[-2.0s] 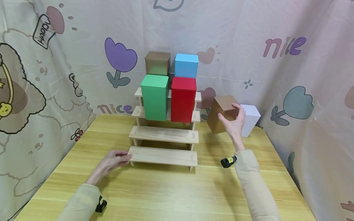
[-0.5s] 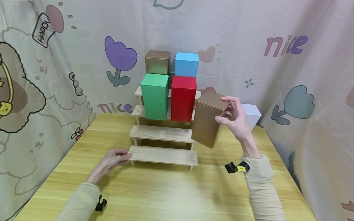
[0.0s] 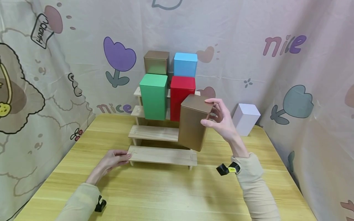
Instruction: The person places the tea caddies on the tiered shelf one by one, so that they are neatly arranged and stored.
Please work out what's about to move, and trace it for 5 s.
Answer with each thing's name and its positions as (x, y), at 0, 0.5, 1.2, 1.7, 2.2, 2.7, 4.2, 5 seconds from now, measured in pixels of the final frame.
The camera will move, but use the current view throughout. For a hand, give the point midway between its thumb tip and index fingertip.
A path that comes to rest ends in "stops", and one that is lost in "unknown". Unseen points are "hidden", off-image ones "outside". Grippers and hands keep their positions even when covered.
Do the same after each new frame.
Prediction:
gold tea caddy: (194, 122) (180, 124) (163, 127) (159, 127) (155, 127) (152, 126) (149, 124) (150, 123)
right hand: (201, 111) (186, 113) (168, 116) (162, 118) (158, 118) (155, 119) (155, 116) (156, 115)

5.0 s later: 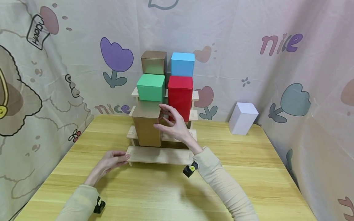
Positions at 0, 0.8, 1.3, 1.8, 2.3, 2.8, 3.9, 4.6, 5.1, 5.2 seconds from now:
right hand: (154, 116) (154, 115) (154, 115) (160, 115) (176, 114) (211, 111) (244, 114) (243, 115) (241, 117) (241, 118)

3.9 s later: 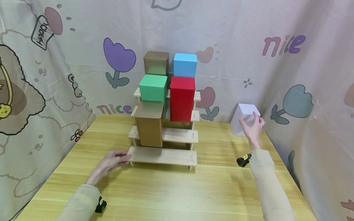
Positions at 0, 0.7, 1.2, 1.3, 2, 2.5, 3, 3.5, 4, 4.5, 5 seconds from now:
white tea caddy: (245, 119) (245, 120) (243, 121) (243, 121) (241, 122) (241, 123) (239, 119) (234, 115) (229, 113) (220, 115) (208, 121)
right hand: (246, 115) (245, 116) (243, 118) (243, 119) (242, 120) (242, 120) (242, 116) (239, 112) (238, 109) (230, 110) (217, 115)

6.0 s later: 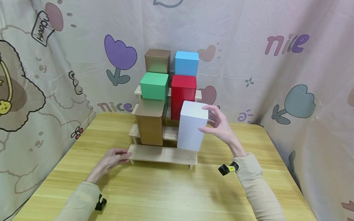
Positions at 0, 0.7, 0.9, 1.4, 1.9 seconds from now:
white tea caddy: (192, 126) (184, 126) (183, 126) (181, 124) (181, 124)
right hand: (198, 119) (190, 118) (188, 118) (186, 116) (187, 116)

